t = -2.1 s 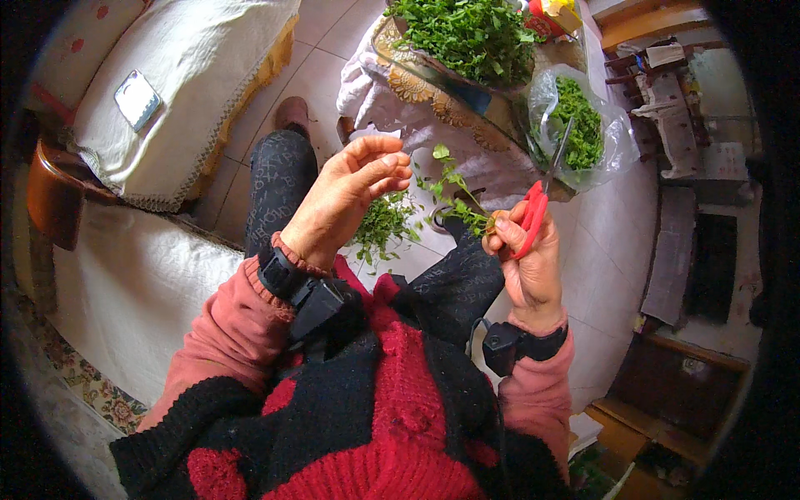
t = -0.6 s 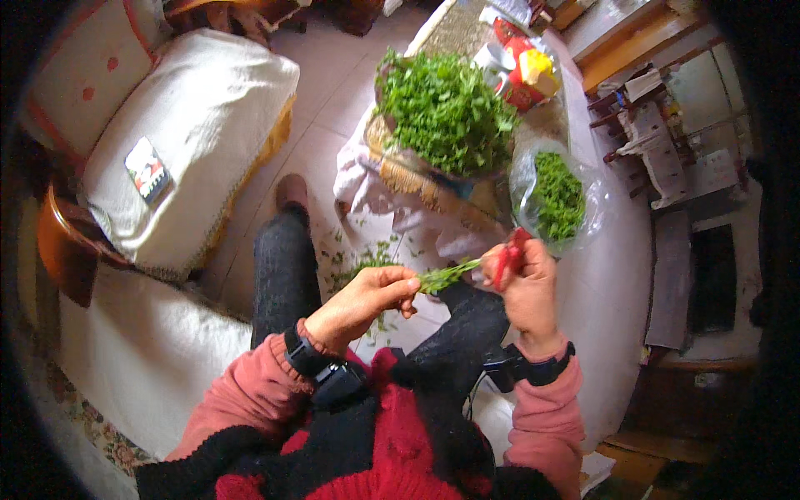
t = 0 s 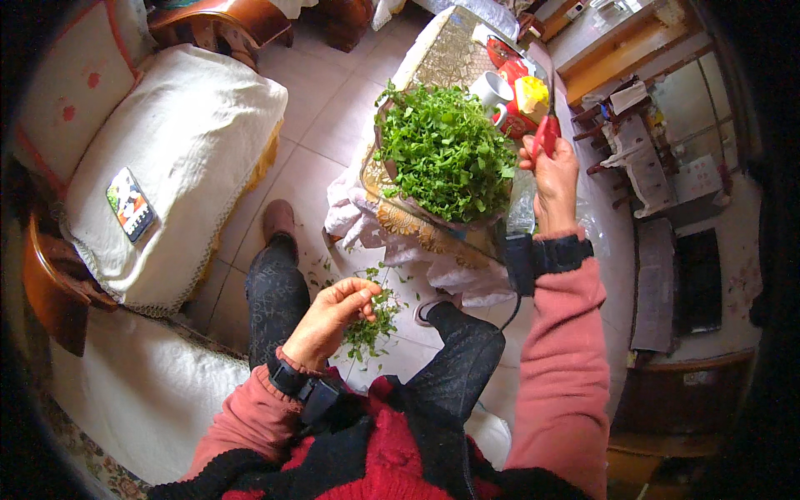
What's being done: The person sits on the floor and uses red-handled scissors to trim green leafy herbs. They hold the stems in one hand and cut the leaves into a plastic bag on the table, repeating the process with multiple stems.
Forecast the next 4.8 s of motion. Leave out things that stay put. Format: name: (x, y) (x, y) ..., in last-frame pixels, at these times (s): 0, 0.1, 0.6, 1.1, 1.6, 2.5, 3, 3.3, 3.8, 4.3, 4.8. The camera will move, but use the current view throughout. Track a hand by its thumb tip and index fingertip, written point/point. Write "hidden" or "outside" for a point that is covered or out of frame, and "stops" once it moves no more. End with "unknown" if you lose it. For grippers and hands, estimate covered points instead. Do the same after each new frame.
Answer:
red-handled scissors: (549, 125) (561, 141) (518, 305) (559, 317) (553, 246) (632, 251) (630, 286) (635, 280) (623, 261) (502, 327) (487, 351)
leafy green herb sprig: hidden hidden hidden hidden hidden (587, 248) (556, 272) (518, 275) (480, 275) (464, 326) (455, 337)
left hand: (369, 292)/(377, 291) (360, 287)/(369, 285) (294, 297)/(303, 295) (358, 297)/(366, 297) (412, 322)/(415, 326) (468, 284)/(474, 274) (533, 303)/(516, 252) (517, 287)/(520, 283) (476, 274)/(496, 271) (459, 336)/(476, 329) (457, 347)/(469, 341)
right hand: (525, 135)/(531, 133) (536, 151)/(542, 152) (511, 309)/(492, 316) (539, 321)/(543, 317) (549, 256)/(558, 250) (603, 243)/(608, 242) (604, 288)/(608, 273) (619, 278)/(617, 259) (601, 253)/(599, 252) (487, 335)/(494, 320) (474, 364)/(484, 342)

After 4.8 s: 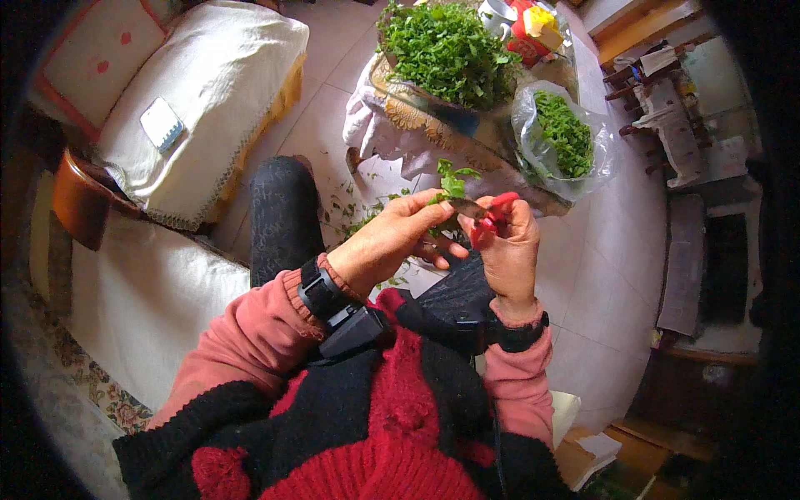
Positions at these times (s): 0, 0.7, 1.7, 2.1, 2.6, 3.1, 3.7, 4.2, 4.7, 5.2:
red-handled scissors: (485, 214) (487, 207) (602, 131) (553, 162) (454, 186) (466, 187) (466, 189) (477, 200) (496, 207) (495, 204)
leafy green herb sprig: (450, 196) (442, 205) (392, 166) (413, 171) (424, 212) (429, 213) (421, 210) (427, 211) (427, 205) (427, 205)
left hand: (451, 205)/(468, 210) (453, 218)/(453, 203) (376, 146)/(385, 134) (409, 163)/(416, 135) (428, 200)/(437, 163) (402, 184)/(408, 163) (428, 204)/(433, 204) (431, 212)/(435, 214) stops
right hand: (469, 224)/(483, 208) (466, 211)/(476, 201) (595, 142)/(600, 134) (539, 164)/(543, 159) (441, 199)/(444, 179) (451, 198)/(451, 174) (446, 198)/(458, 179) (451, 216)/(460, 193) (459, 216)/(474, 202) (472, 213)/(482, 201)

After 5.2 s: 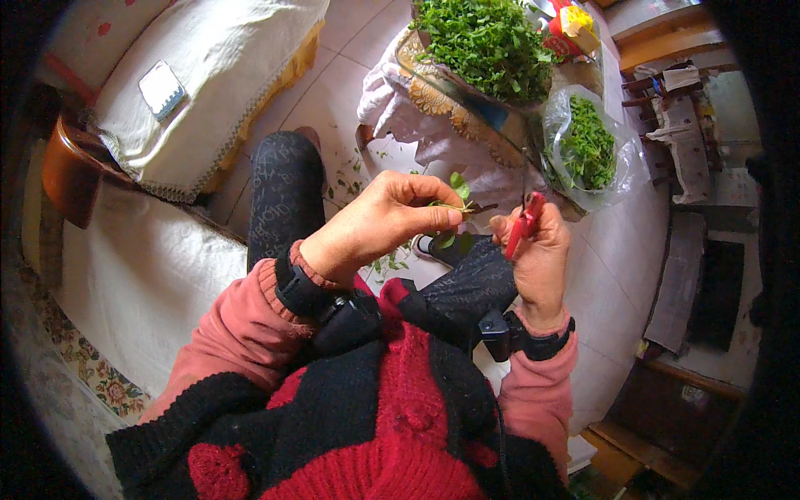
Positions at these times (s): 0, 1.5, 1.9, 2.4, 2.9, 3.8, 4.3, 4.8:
red-handled scissors: (526, 215) (523, 222) (497, 255) (489, 255) (483, 261) (533, 202) (525, 154) outside
leafy green herb sprig: (455, 207) (451, 218) (450, 218) (453, 222) (449, 222) (461, 214) (499, 164) hidden
left hand: (460, 220)/(461, 219) (465, 219)/(467, 218) (465, 211)/(466, 209) (468, 216)/(469, 213) (465, 215)/(468, 215) (436, 200)/(445, 216) (315, 151)/(330, 155) (192, 124)/(207, 121)
right hand: (502, 222)/(513, 210) (487, 235)/(500, 220) (476, 280)/(503, 271) (467, 282)/(497, 279) (466, 284)/(489, 286) (489, 209)/(502, 205) (511, 160)/(521, 156) (575, 2)/outside

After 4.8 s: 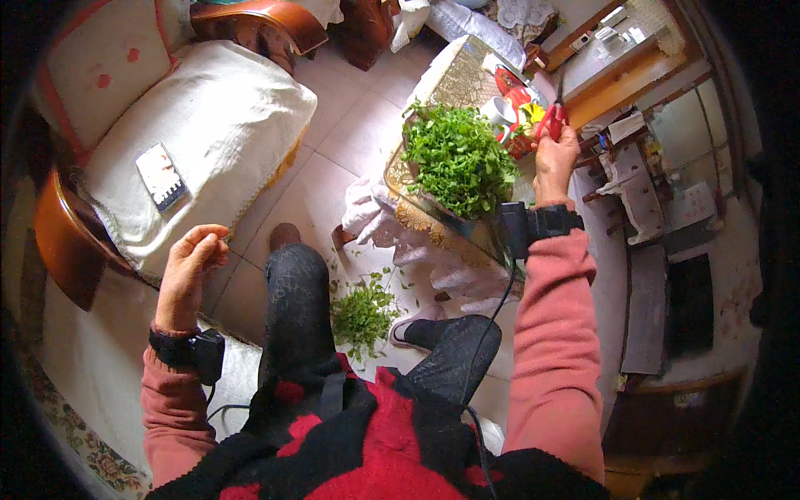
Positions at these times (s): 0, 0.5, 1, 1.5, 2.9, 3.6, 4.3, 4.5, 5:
red-handled scissors: (554, 116) (541, 129) (566, 226) (569, 262) (556, 235) (627, 251) (561, 292) (482, 304) (478, 314)
leafy green herb sprig: hidden hidden hidden hidden hidden (596, 228) (485, 302) (452, 328) (434, 320)
left hand: (214, 237)/(226, 235) (164, 227)/(168, 218) (163, 207)/(163, 181) (161, 204)/(155, 174) (374, 297)/(386, 281) (393, 306)/(406, 298) (448, 318)/(460, 308) (463, 330)/(461, 309) (447, 328)/(442, 319)
right hand: (537, 122)/(539, 118) (531, 133)/(531, 126) (543, 224)/(540, 217) (551, 260)/(551, 256) (548, 244)/(551, 238) (608, 234)/(608, 231) (514, 297)/(515, 290) (475, 312)/(480, 299) (463, 321)/(471, 304)

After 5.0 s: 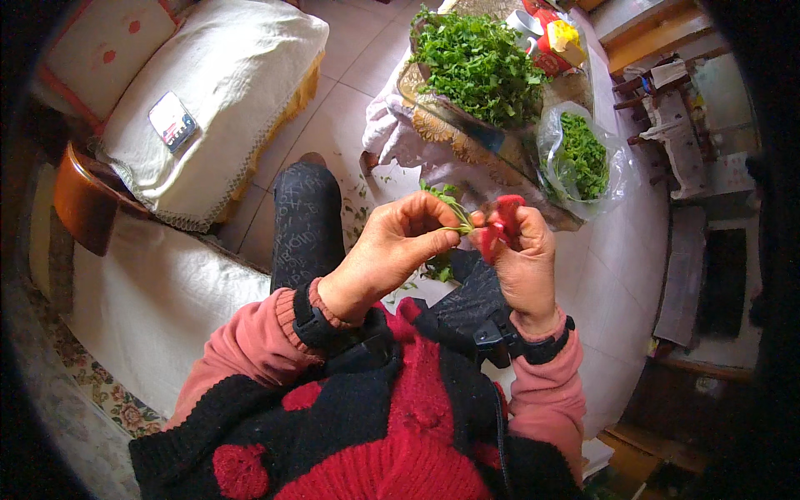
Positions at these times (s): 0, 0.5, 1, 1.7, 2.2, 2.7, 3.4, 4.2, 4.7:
red-handled scissors: (498, 225) (536, 200) (510, 228) (505, 225) (512, 226) (525, 266) (568, 231) (580, 233) (528, 263)
leafy green herb sprig: (444, 229) (440, 237) (446, 257) (452, 239) (450, 254) (454, 239) (463, 237) (440, 237) (431, 237)
left hand: (458, 237)/(454, 228) (450, 231)/(445, 226) (454, 233)/(456, 230) (418, 230)/(420, 220) (455, 236)/(463, 238) (449, 214)/(453, 221) (457, 218)/(457, 222) (462, 236)/(466, 224) (448, 223)/(454, 226)
right hand: (479, 232)/(489, 213) (511, 223)/(516, 207) (489, 247)/(501, 216) (492, 243)/(509, 217) (497, 240)/(506, 213) (480, 280)/(510, 266) (520, 240)/(540, 232) (536, 242)/(549, 239) (509, 262)/(505, 253)

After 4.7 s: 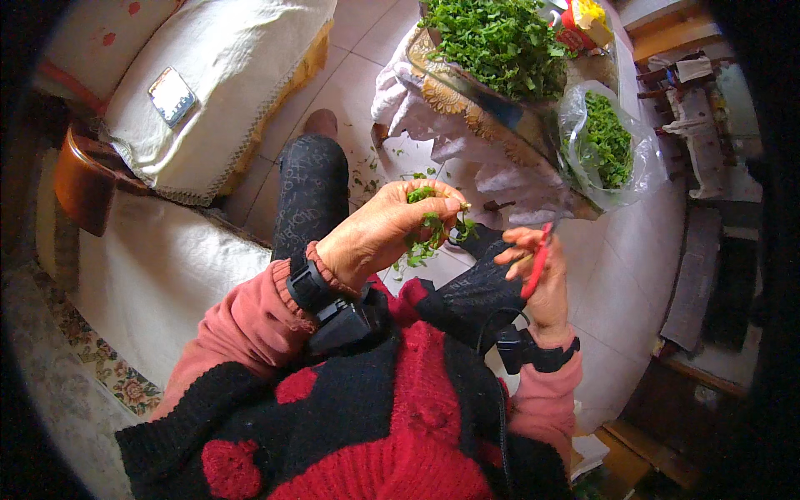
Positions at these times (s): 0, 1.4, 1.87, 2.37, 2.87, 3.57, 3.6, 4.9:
red-handled scissors: (541, 254) (479, 272) (538, 231) (545, 211) (504, 228) (590, 146) (597, 135) outside
leafy green herb sprig: (435, 219) (438, 235) (444, 231) (436, 225) (450, 226) (531, 144) (535, 147) hidden
left hand: (454, 204)/(462, 208) (459, 222)/(463, 227) (458, 217)/(467, 228) (457, 219)/(465, 223) (463, 227)/(474, 228) (426, 196)/(436, 182) (421, 194)/(431, 181) (373, 182)/(381, 177)
right hand: (521, 251)/(517, 241) (464, 292)/(483, 288) (480, 248)/(498, 245) (497, 225)/(509, 224) (488, 225)/(495, 218) (568, 148)/(574, 144) (572, 140)/(578, 135) (519, 11)/(516, 4)

